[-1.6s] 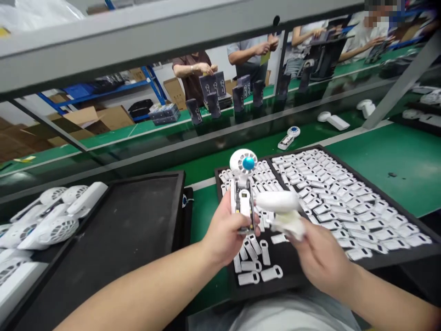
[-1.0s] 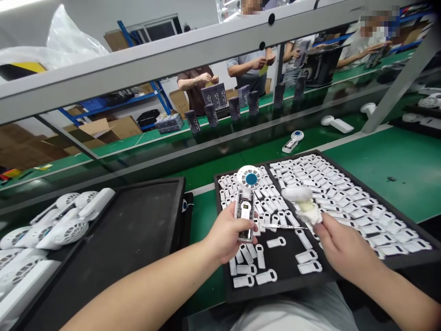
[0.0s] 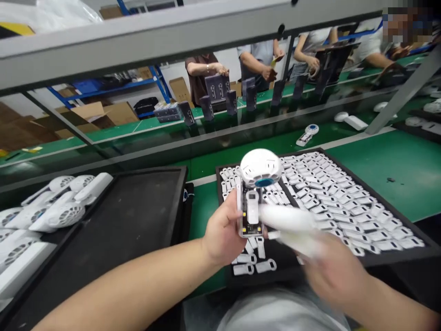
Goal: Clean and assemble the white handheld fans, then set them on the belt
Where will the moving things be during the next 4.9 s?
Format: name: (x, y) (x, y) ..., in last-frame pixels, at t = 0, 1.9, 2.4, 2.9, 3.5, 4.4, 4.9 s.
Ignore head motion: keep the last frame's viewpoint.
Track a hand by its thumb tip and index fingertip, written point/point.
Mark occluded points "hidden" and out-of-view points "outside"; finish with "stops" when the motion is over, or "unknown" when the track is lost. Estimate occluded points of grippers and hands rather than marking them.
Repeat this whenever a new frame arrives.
white handheld fan: (256, 191) (218, 143) stops
white handheld fan: (93, 189) (93, 189) (115, 192) (137, 195) (249, 189) (238, 188) (240, 193)
padded mallet with black handle: hidden (322, 203) (322, 203) (322, 203) (322, 203) (313, 201) (270, 212)
white plastic cover plate: hidden (280, 235) (279, 233) (279, 230) (259, 204) (241, 198) (245, 208)
left hand: (243, 211)/(251, 194) (84, 217)/(43, 226) unknown

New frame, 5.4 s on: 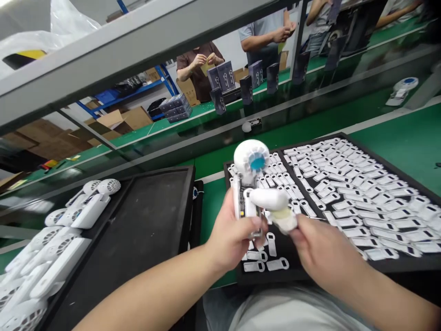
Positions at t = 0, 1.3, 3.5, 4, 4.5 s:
white handheld fan: (248, 187) (247, 207) (247, 195) (245, 197) (244, 196)
padded mallet with black handle: hidden (325, 200) hidden (338, 192) (345, 197)
white plastic cover plate: (249, 204) (248, 225) (250, 212) (249, 218) (247, 213)
left hand: (260, 217)/(249, 196) (251, 202)/(253, 211) (240, 204)/(246, 193) (265, 244)/(252, 210) (255, 197)/(251, 201)

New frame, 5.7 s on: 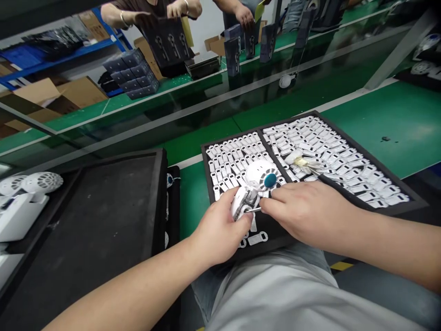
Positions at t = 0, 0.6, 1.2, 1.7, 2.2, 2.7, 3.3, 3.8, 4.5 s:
white handheld fan: (252, 190) (256, 193) (258, 197) (250, 202) (229, 175) (230, 176) (225, 173) (213, 171) (208, 173)
padded mallet with black handle: (314, 171) (314, 171) (314, 171) (314, 171) (314, 171) (314, 171) (311, 170) (304, 176) (289, 190)
metal tweezers: (255, 210) (257, 215) (256, 218) (261, 213) (264, 209) (271, 214) stops
white plastic cover plate: hidden hidden hidden hidden (230, 188) (233, 191) (227, 187) (218, 182) hidden
left hand: (249, 213)/(249, 196) (251, 217)/(251, 203) (251, 221)/(252, 207) (247, 217)/(244, 202) (241, 196)/(232, 176) (243, 206)/(236, 181) (233, 206)/(230, 176) (209, 172)/(217, 163) (216, 175)/(215, 171)
right hand: (278, 207)/(277, 214) (286, 217)/(281, 222) (290, 221)/(282, 226) (266, 229)/(260, 220) (269, 206)/(270, 211) (280, 201)/(275, 199) (321, 182)/(325, 178) unknown

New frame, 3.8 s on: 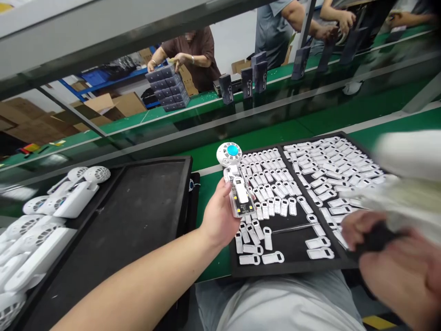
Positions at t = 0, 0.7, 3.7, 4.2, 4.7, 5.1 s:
white handheld fan: (235, 179) (226, 182) (288, 123) stops
white handheld fan: hidden hidden hidden (103, 225) (182, 187) (254, 177)
padded mallet with black handle: (330, 196) (315, 207) (331, 194) stops
white plastic cover plate: (267, 238) (267, 238) (267, 238) (273, 252) (259, 221) (269, 199)
left hand: (234, 180)/(241, 173) (236, 184)/(236, 180) unknown

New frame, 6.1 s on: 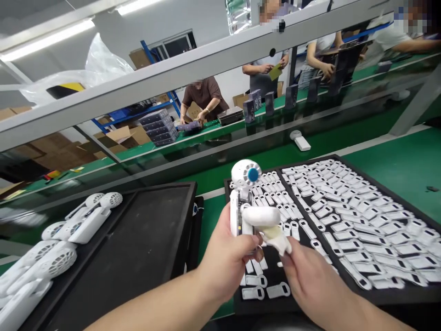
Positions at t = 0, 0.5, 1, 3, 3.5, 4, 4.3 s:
white handheld fan: (244, 200) (239, 201) (236, 196) (230, 173) stops
white handheld fan: (96, 219) (96, 219) (96, 219) (96, 219) (130, 213) (136, 219) (192, 188)
padded mallet with black handle: (273, 234) (309, 211) (334, 215) (337, 223) stops
white plastic cover plate: (246, 219) (240, 214) (235, 205) hidden hidden hidden hidden
white plastic cover plate: hidden hidden hidden (300, 248) (295, 243) (289, 237) (285, 232)
left hand: (259, 238)/(250, 208) (256, 233)/(248, 206) (240, 208)/(239, 202) (100, 223)/(96, 217) (133, 208)/(133, 196) (150, 216)/(144, 217) (196, 205)/(185, 184)
right hand: (282, 251)/(283, 262) (324, 230)/(325, 236) (342, 226)/(350, 232) (307, 248)/(297, 246) unknown

